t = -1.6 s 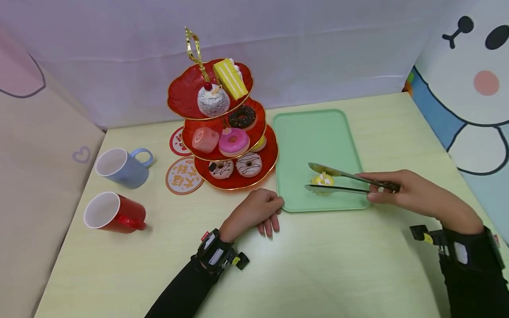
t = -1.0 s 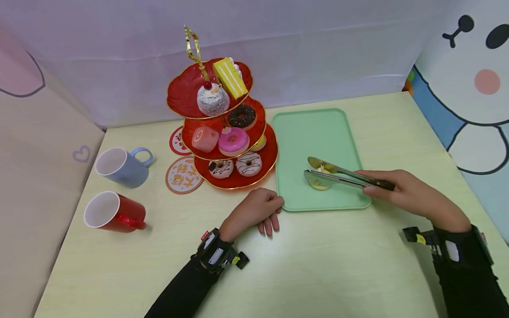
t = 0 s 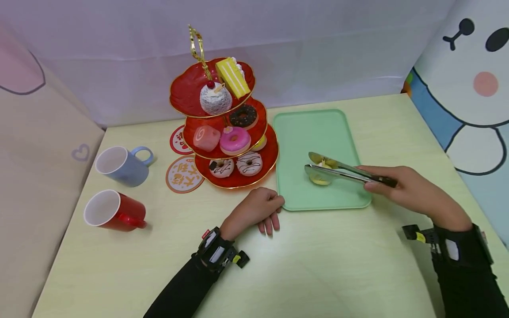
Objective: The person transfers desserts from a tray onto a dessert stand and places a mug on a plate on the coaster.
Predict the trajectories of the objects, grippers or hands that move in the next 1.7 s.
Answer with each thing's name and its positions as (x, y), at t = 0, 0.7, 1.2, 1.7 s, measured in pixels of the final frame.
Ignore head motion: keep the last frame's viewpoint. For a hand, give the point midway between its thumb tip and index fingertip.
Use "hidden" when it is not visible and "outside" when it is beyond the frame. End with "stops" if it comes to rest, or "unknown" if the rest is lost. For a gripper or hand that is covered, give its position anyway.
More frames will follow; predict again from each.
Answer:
metal tongs: (351, 173) (346, 154) (312, 134) (252, 103)
yellow cupcake: (321, 173) (311, 154) (271, 137) (214, 111)
right hand: (361, 177) (357, 160) (327, 141) (276, 113)

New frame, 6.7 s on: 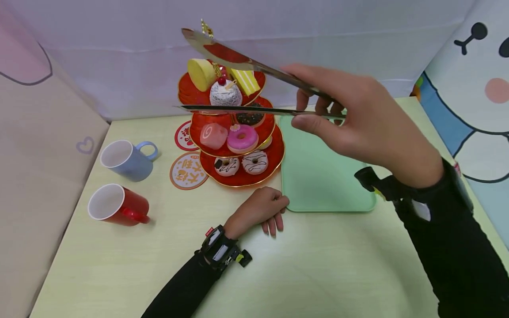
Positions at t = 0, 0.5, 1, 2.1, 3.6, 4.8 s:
metal tongs: (262, 89) (328, 117) (354, 146) (366, 170) (362, 173) (363, 174)
right hand: (291, 102) (342, 129) (366, 156) (377, 180) (373, 181) (378, 176)

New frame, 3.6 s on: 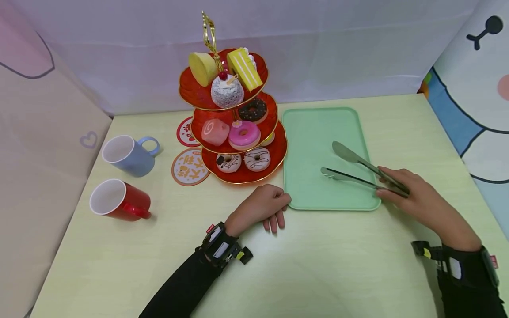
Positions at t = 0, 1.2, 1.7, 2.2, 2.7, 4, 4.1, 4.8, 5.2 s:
metal tongs: (367, 172) (367, 173) (378, 178) stops
orange-rimmed round coaster: (192, 166) (192, 166) (192, 166) (192, 166) (192, 166) (189, 171) (189, 170) (179, 172) (189, 179)
left hand: (285, 206) (277, 207) (208, 166) (185, 153) (183, 158) (176, 165) (175, 164) (168, 160) (182, 167)
right hand: (377, 181) (382, 175) (368, 168) (323, 179) (308, 188) (309, 188) (308, 188) (303, 189) (301, 191)

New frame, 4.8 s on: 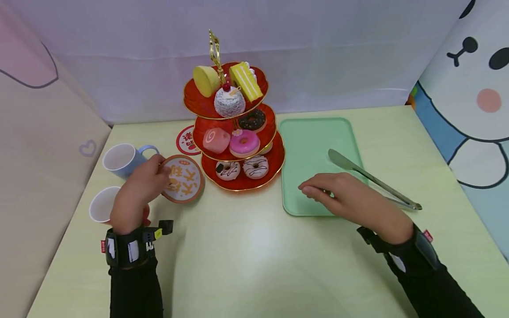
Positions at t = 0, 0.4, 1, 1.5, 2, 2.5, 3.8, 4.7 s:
orange-rimmed round coaster: (181, 178) (191, 185) (217, 201) (255, 216) (280, 227) (289, 239) (294, 240) (295, 242)
left hand: (169, 166) (184, 173) (211, 188) (247, 204) (267, 215) (273, 229) (274, 231) (286, 227)
right hand: (302, 194) (300, 195) (291, 205) (283, 215) (304, 227) (312, 235) (305, 229) (310, 236)

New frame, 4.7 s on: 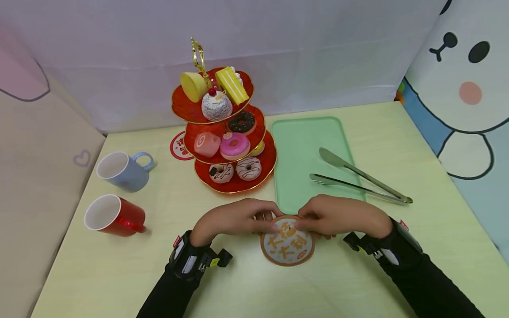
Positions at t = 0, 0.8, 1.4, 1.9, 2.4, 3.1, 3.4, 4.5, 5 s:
red mug: (115, 216) (115, 216) (115, 216) (120, 214) (123, 213) (130, 205) (130, 203) (212, 203) (265, 212)
left hand: (278, 226) (252, 210) (141, 163) (117, 195) (116, 213) (124, 220) (122, 222) (191, 218) (245, 222)
right hand: (302, 233) (312, 239) stops

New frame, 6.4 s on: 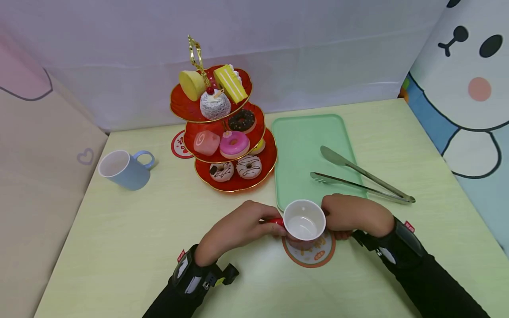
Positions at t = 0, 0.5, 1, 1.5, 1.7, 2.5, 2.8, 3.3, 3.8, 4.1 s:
left hand: (285, 232) (287, 236) (291, 238) (291, 238) (290, 238) (280, 227) (225, 176) (181, 158) (177, 150) (185, 153)
right hand: (323, 230) (333, 224) (331, 224) (328, 223) (327, 223) (322, 212) (314, 208) (312, 199) (304, 191) (303, 193)

